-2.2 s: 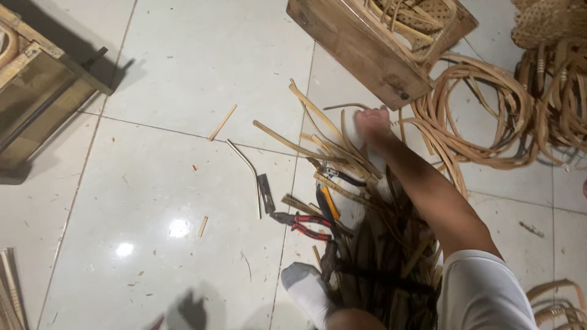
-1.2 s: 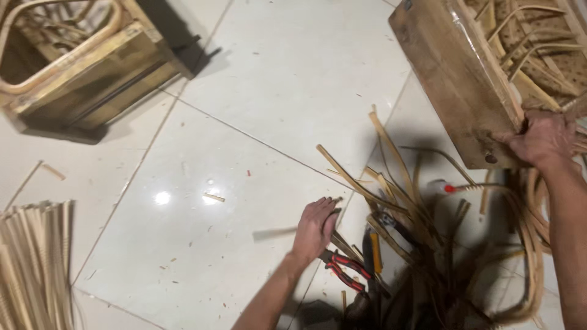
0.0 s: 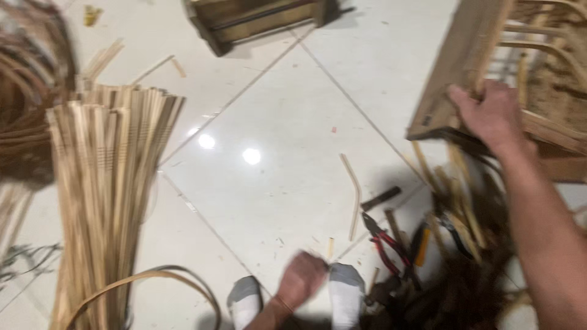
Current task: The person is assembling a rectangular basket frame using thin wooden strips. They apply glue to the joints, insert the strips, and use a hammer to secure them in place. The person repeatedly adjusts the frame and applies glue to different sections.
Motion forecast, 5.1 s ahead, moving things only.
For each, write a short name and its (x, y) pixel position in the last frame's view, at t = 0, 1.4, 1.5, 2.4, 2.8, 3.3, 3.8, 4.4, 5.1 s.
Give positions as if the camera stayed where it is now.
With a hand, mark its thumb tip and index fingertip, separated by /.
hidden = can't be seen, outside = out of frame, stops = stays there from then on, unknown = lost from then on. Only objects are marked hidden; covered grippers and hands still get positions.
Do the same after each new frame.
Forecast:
wooden frame holding a woven basket: (514, 78) (370, 157) (331, 185) (230, 170) (249, 172) (255, 167) (259, 189) (280, 185) (258, 195)
small glue bottle with red cap: (539, 222) (539, 222) (539, 222) (539, 222) (518, 184) (407, 130) (406, 145) stops
dark metal hammer: (385, 291) (385, 291) (385, 291) (385, 291) (385, 291) (385, 291) (385, 291) (410, 321) (342, 295)
left hand: (319, 265)/(316, 268) (270, 236)/(262, 206) (236, 273)/(226, 245) (233, 280)/(229, 255) (232, 296)/(222, 270) (249, 285)/(242, 262) (251, 304)/(242, 280) (260, 294)/(282, 273) (215, 286)/(204, 258)
right hand: (454, 94)/(477, 102) (435, 281)/(440, 278) (400, 312)/(408, 307) (450, 197)/(465, 189) (504, 182)/(519, 185) (405, 128)/(415, 119) (402, 291)/(407, 282) (403, 313)/(406, 304) (356, 324)/(350, 304)

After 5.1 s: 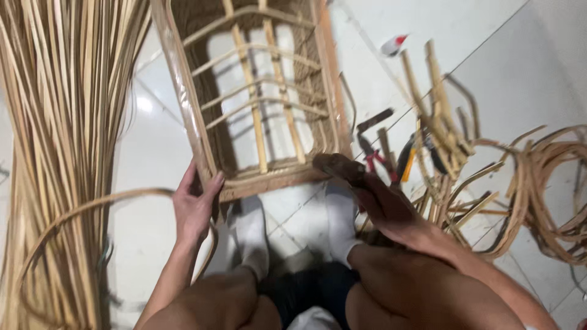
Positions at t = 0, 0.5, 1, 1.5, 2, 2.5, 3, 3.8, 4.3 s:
wooden frame holding a woven basket: (252, 92) (267, 87) (266, 69) (256, 74) (252, 76) (252, 94) (264, 87) (246, 102) (240, 107)
dark metal hammer: (343, 171) (269, 186) (194, 142) (136, 52) (144, 55) (170, 85) outside outside (318, 15)
left hand: (221, 178)/(202, 157) (191, 171)/(196, 155) (178, 175)/(185, 157) (200, 152)/(189, 138) (200, 152)/(188, 137) (209, 166)/(188, 146) (246, 213)/(261, 179) (198, 170)/(187, 156) (190, 171)/(180, 159)
right hand: (355, 192)/(348, 182) (288, 200)/(280, 176) (226, 145)/(216, 131) (188, 76)/(180, 62) (182, 67)/(174, 60) (209, 93)/(201, 83) outside outside (337, 42)/(326, 30)

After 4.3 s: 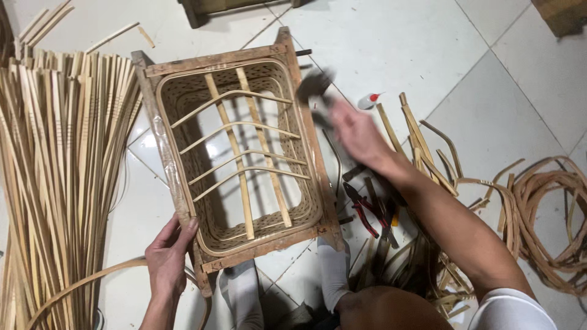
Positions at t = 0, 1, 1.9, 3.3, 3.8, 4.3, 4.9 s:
wooden frame holding a woven basket: (240, 158) (241, 136) (245, 128) (237, 134) (236, 145) (242, 143) (237, 117)
dark metal hammer: (316, 88) (332, 227) (174, 214) (394, 175) (179, 14) (100, 44) (383, 162)
left hand: (194, 225)/(182, 211) (215, 240)/(180, 216) (180, 228)/(190, 212) (239, 240)/(226, 219) (175, 178)/(161, 160) (183, 174)/(167, 158) (256, 233)/(246, 206)
right hand: (333, 106)/(322, 92) (346, 242)/(338, 219) (213, 210)/(202, 189) (394, 202)/(391, 202) (225, 39)/(217, 35) (154, 61)/(145, 48) (391, 183)/(397, 167)

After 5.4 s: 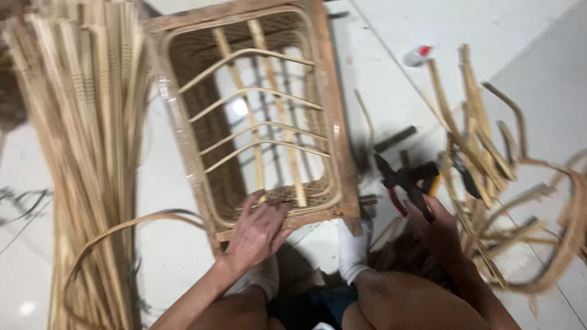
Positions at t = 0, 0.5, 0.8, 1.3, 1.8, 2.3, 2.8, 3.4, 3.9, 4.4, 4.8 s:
wooden frame holding a woven basket: (249, 117) (271, 103) (261, 121) (269, 137) (279, 144) (284, 145) (284, 147) (283, 155) (278, 155) (275, 159) (265, 154)
small glue bottle with red cap: (417, 56) (417, 56) (417, 56) (429, 60) (272, 58) (252, 53) (248, 55) (273, 52) (300, 45) (328, 42) (345, 114)
dark metal hammer: (413, 181) (407, 180) (407, 187) (411, 197) stops
left hand: (293, 225)/(288, 202) (220, 197)/(210, 181) (218, 210)/(208, 195) (214, 212)/(207, 200) (206, 81)/(170, 61) (212, 86)/(182, 65) (212, 89)/(184, 67) (210, 94)/(181, 72) (208, 93)/(183, 70) (206, 100)/(178, 76) (203, 104)/(167, 88)
right hand: (410, 206)/(415, 200) (402, 203)/(409, 201) (413, 191)/(419, 187) (413, 60)/(425, 57) (278, 73)/(272, 43) (268, 61)/(251, 37) (262, 59)/(248, 40) (288, 54)/(275, 33) (315, 50)/(306, 27) (343, 49)/(334, 24) (342, 123)/(343, 123)

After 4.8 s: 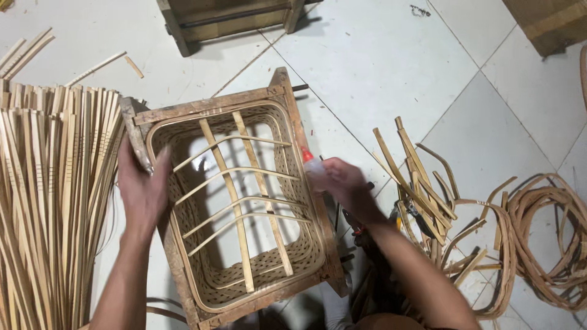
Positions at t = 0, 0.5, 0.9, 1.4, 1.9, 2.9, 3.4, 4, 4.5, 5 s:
wooden frame holding a woven basket: (234, 202) (232, 202) (234, 196) (232, 188) (232, 184) (241, 184) (239, 180) (240, 175) (249, 176) (250, 175)
small glue bottle with red cap: (313, 164) (307, 162) (315, 188) (321, 202) (319, 207) (353, 260) (336, 252) (326, 256) (313, 260) (290, 266)
left hand: (169, 154)/(125, 136) (245, 326)/(236, 304) (240, 316)/(243, 299) (233, 311)/(242, 286) (232, 310)/(242, 283) (237, 292)/(206, 269) (219, 282)/(195, 259) (219, 279)/(195, 256) (222, 278)/(191, 254) (222, 279)/(189, 253)
right hand: (312, 173)/(311, 172) (305, 164)/(309, 170) (312, 190)/(318, 197) (319, 206)/(326, 215) (319, 213)/(322, 219) (351, 274)/(354, 250) (348, 262)/(343, 241) (339, 268)/(333, 246) (327, 272)/(319, 252) (307, 277)/(300, 260)

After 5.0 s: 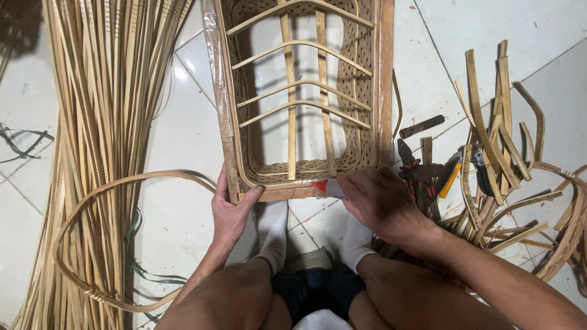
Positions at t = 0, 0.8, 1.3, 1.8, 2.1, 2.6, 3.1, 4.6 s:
wooden frame holding a woven basket: (301, 87) (303, 87) (309, 84) (306, 77) (308, 78) (307, 78) (305, 64) (311, 76)
small glue bottle with red cap: (330, 188) (312, 189) (297, 188) (260, 135) (246, 139) (242, 132) (235, 71) outside
left hand: (260, 188)/(232, 159) (254, 186)/(230, 160) (238, 178)/(234, 157) (243, 176)/(233, 155) (246, 177)/(232, 155) (247, 175)/(231, 155) (247, 170)/(232, 150) (258, 170)/(244, 151)
right hand: (346, 202)/(342, 183) (330, 202)/(321, 184) (315, 200)/(305, 182) (274, 121)/(251, 113) (257, 127)/(234, 119) (262, 116)/(241, 112) (238, 51)/(223, 42) outside

